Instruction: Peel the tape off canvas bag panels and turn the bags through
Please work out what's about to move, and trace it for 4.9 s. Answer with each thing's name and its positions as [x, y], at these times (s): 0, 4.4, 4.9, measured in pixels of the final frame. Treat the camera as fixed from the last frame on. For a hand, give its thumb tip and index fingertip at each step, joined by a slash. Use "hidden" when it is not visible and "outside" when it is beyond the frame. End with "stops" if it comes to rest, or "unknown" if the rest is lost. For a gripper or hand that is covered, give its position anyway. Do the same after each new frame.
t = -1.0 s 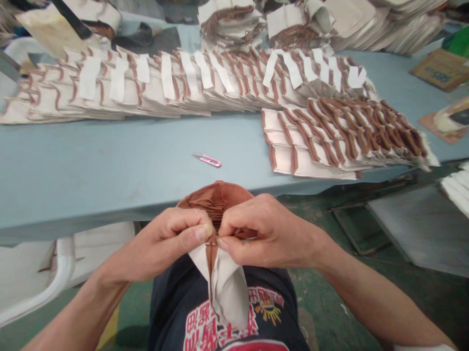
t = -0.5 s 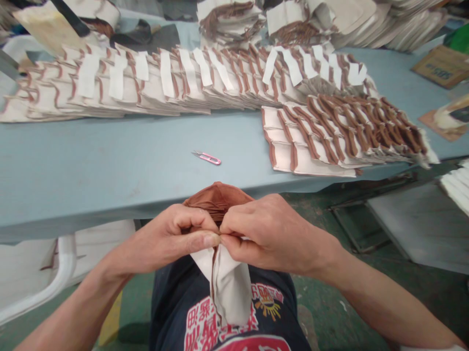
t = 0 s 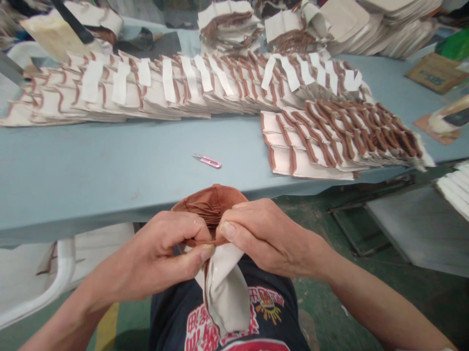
white tape strip: [221, 75] [215, 78] [233, 73]
right hand: [221, 228]/[236, 253] [218, 79]/[220, 82] [222, 56]/[224, 65]

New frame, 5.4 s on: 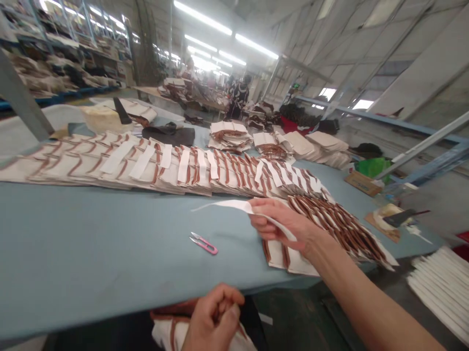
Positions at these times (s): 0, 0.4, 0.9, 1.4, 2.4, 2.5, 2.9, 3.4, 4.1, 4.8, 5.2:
cream canvas bag panel with brown trim: [176, 330] outside outside outside outside outside outside outside outside outside outside
white tape strip: [245, 207] [247, 327] outside outside outside outside outside outside outside outside outside
left hand: [245, 299]/[243, 305] [246, 339]/[244, 295] outside outside outside outside outside outside outside outside outside
right hand: [247, 214]/[249, 214] [269, 330]/[263, 332] [261, 319]/[254, 315] outside outside outside outside outside outside outside outside

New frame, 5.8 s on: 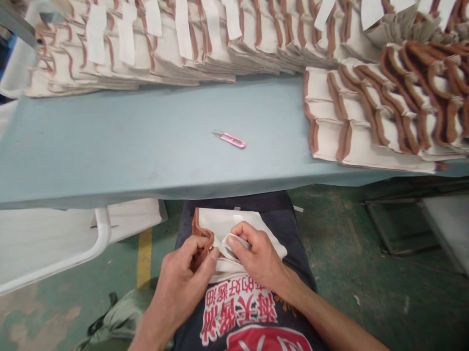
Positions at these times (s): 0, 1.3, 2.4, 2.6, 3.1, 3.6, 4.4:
cream canvas bag panel with brown trim: [226, 234] [218, 255] [222, 257] [222, 257] [226, 260] [228, 260] [230, 258]
white tape strip: [233, 244] [240, 256] [245, 245] [246, 246] [242, 244] stops
left hand: [212, 249]/[213, 255] [221, 242]/[214, 267] [223, 233]/[208, 263] [225, 234]/[208, 265] [222, 236]/[207, 266] [223, 231]/[210, 262] [226, 246]/[229, 253]
right hand: [228, 239]/[232, 247] [237, 248]/[238, 263] [229, 238]/[230, 245] [230, 236]/[234, 242] [225, 244]/[237, 245] [224, 242]/[238, 241] [221, 242]/[236, 240]

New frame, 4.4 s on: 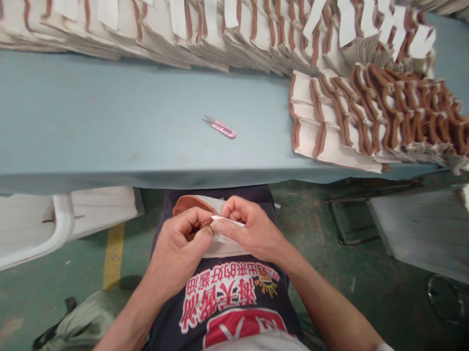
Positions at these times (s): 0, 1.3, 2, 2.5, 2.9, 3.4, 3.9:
cream canvas bag panel with brown trim: [216, 239] [211, 228] [214, 234] [220, 221] [223, 215] [222, 222] [220, 227]
white tape strip: [227, 223] [223, 234] [236, 249] [245, 257] [244, 250] [240, 253] [238, 263]
left hand: [213, 227]/[215, 235] [206, 223]/[217, 228] [215, 228]/[226, 236] [212, 227]/[219, 231] [213, 226]/[228, 224] [216, 228]/[230, 223] [218, 233]/[223, 247]
right hand: [208, 223]/[222, 223] [211, 219]/[220, 224] [230, 223]/[221, 202] [230, 232]/[248, 228] [234, 223]/[247, 223] [234, 224]/[241, 230] [234, 229]/[233, 240]

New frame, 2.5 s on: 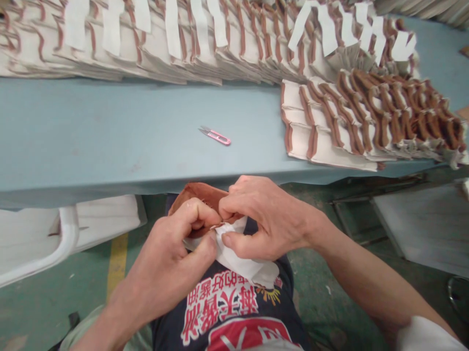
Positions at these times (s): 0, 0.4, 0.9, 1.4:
left hand: [208, 231]/[215, 234] [210, 230]/[223, 227] [213, 232]/[226, 226] [214, 236]/[220, 250]
right hand: [226, 235]/[242, 230] [230, 226]/[242, 226] [230, 227]/[237, 233] [229, 232]/[230, 243]

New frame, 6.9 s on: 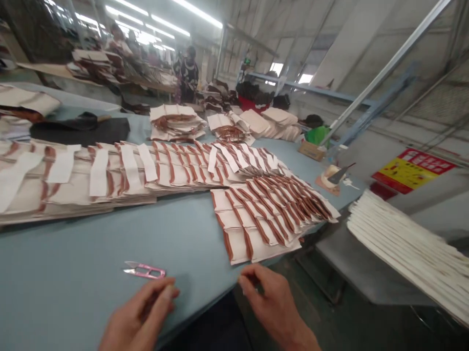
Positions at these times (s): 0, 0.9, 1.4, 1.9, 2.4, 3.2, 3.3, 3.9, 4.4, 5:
cream canvas bag panel with brown trim: [231, 230] [206, 254] outside outside outside outside outside outside outside outside
left hand: [185, 286]/[186, 283] [226, 262]/[211, 290] unknown
right hand: [240, 277]/[239, 285] [266, 243]/[264, 244] outside outside outside unknown

